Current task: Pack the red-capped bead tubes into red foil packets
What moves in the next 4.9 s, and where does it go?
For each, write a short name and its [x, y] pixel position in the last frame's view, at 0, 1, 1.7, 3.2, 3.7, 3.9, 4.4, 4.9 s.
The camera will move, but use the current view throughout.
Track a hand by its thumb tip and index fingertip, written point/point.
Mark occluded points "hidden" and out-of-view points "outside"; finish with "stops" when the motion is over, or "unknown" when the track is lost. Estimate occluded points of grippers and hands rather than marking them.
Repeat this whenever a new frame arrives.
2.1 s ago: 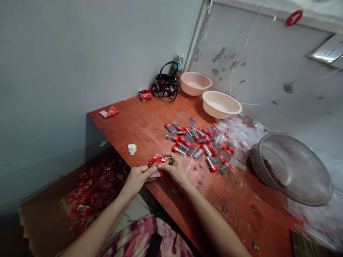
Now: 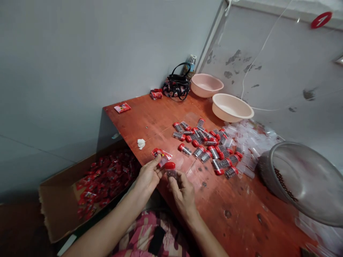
red foil packet: [160, 158] [166, 154] [169, 157] [154, 161] hidden hidden hidden hidden
left hand: [161, 156]/[161, 156] [171, 163]/[172, 168] [173, 167]/[175, 171] [160, 168]/[163, 169] [165, 166]/[167, 156] [164, 162]/[167, 156] [166, 165]/[169, 165] [160, 159]/[160, 161]
right hand: [172, 179]/[171, 173] [174, 172]/[170, 174] [176, 169]/[174, 172] [165, 170]/[168, 169] [174, 167]/[173, 170] [176, 166]/[174, 168] [169, 160]/[170, 155] [188, 152]/[187, 153]

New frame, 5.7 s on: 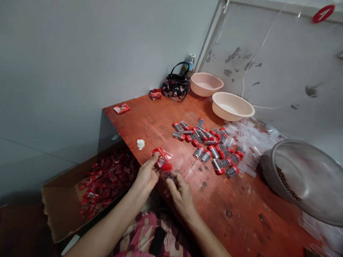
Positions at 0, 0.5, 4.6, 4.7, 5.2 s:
left hand: [158, 156]/[158, 156] [167, 160]/[168, 160] unknown
right hand: [169, 179]/[166, 177] [170, 175]/[168, 172] [127, 187]/[127, 191] [122, 191]/[123, 194] [127, 186]/[124, 193]

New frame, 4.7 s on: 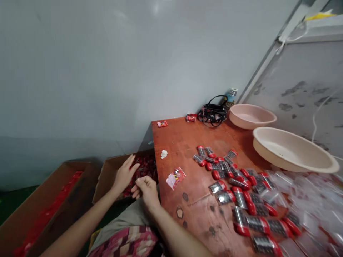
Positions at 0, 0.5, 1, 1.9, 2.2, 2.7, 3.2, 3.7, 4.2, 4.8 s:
red foil packet: [176, 178] [176, 178] [176, 178] [181, 178] [185, 179] [190, 176] [192, 178] [193, 178] [194, 180] [190, 179]
red-capped bead tube: [226, 197] [226, 197] [226, 197] [226, 197] [228, 194] [193, 197] [193, 195] [193, 195] [193, 199] [192, 196]
left hand: [138, 164]/[136, 156] [165, 156]/[167, 152] [175, 175]/[180, 172] [180, 179]/[180, 181] [185, 178]/[183, 181] [189, 174]/[188, 175] [191, 176]/[191, 178] [194, 184]/[193, 188] [196, 188]/[195, 191] [193, 185]/[194, 189]
right hand: [138, 178]/[138, 183] [142, 176]/[139, 183] [171, 187]/[168, 191] [202, 178]/[206, 181] [226, 192]/[236, 194] [191, 196]/[193, 192] [191, 195]/[193, 192] [191, 194]/[192, 194] [193, 193]/[194, 196] [191, 196]/[192, 198]

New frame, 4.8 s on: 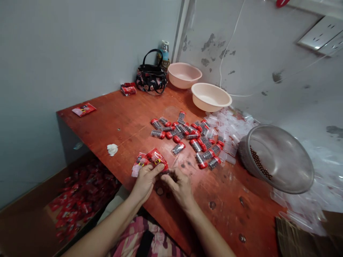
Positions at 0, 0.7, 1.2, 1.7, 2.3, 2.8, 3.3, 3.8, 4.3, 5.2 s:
red foil packet: [158, 160] [156, 163] [156, 157] [156, 156] [156, 157] [155, 157] [153, 159] [151, 161] [152, 164] [153, 166]
red-capped bead tube: [165, 173] [163, 177] [161, 174] [162, 174] [162, 177] [161, 175] [159, 174] [158, 176] hidden hidden
left hand: [163, 166]/[165, 169] [164, 172]/[167, 176] [160, 165]/[161, 170] unknown
right hand: [165, 176]/[166, 176] [163, 178]/[164, 178] [164, 174]/[162, 171] [165, 174]/[164, 171] [165, 172]/[164, 174] [162, 175]/[162, 175] [159, 180]/[160, 177] [159, 182]/[159, 179] [160, 178]/[162, 175] [156, 180]/[159, 179]

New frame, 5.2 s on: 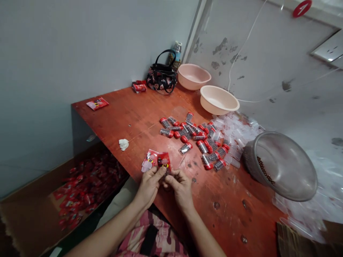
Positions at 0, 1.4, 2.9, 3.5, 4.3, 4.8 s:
red foil packet: [150, 161] [150, 161] [156, 161] [152, 158] [160, 156] [162, 155]
red-capped bead tube: [185, 148] [185, 148] [187, 147] [170, 171] [164, 170] [165, 170]
left hand: [166, 168]/[168, 171] [112, 178]/[105, 163] [155, 163]/[155, 164] [150, 157]/[150, 160] [163, 163]/[163, 161] [165, 163]/[165, 168]
right hand: [167, 176]/[169, 176] [145, 179]/[147, 180] [182, 147]/[190, 145] [170, 174]/[168, 173] [162, 176]/[162, 175] [164, 173]/[163, 174]

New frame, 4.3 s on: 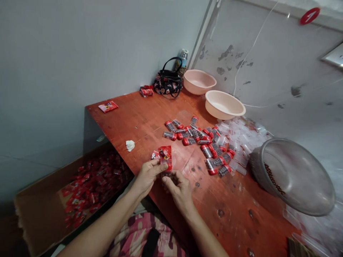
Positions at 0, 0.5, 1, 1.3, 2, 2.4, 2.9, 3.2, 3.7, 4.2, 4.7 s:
red foil packet: [165, 158] [167, 157] [172, 168] [167, 161] [162, 154] [162, 156] [162, 159] [159, 160] [157, 160] [158, 162] [155, 166]
red-capped bead tube: [168, 172] [170, 172] [169, 184] [166, 177] [167, 170] [167, 172] [166, 176] [167, 177] [165, 176] [167, 178] [166, 181]
left hand: [168, 165]/[168, 163] [169, 165]/[170, 170] [173, 175]/[165, 182] [167, 167]/[167, 173] [165, 161]/[167, 164] [164, 165]/[166, 171] [165, 168]/[170, 173] [164, 170]/[166, 171] [162, 167]/[164, 168] [165, 168]/[168, 167] [164, 170]/[167, 168]
right hand: [166, 178]/[166, 177] [168, 175]/[167, 176] [175, 155]/[174, 158] [180, 154]/[178, 153] [168, 176]/[169, 174] [170, 176]/[170, 176] [167, 181]/[168, 183] [167, 183]/[168, 179] [165, 182]/[167, 180] [167, 184]/[167, 183] [167, 188]/[167, 186]

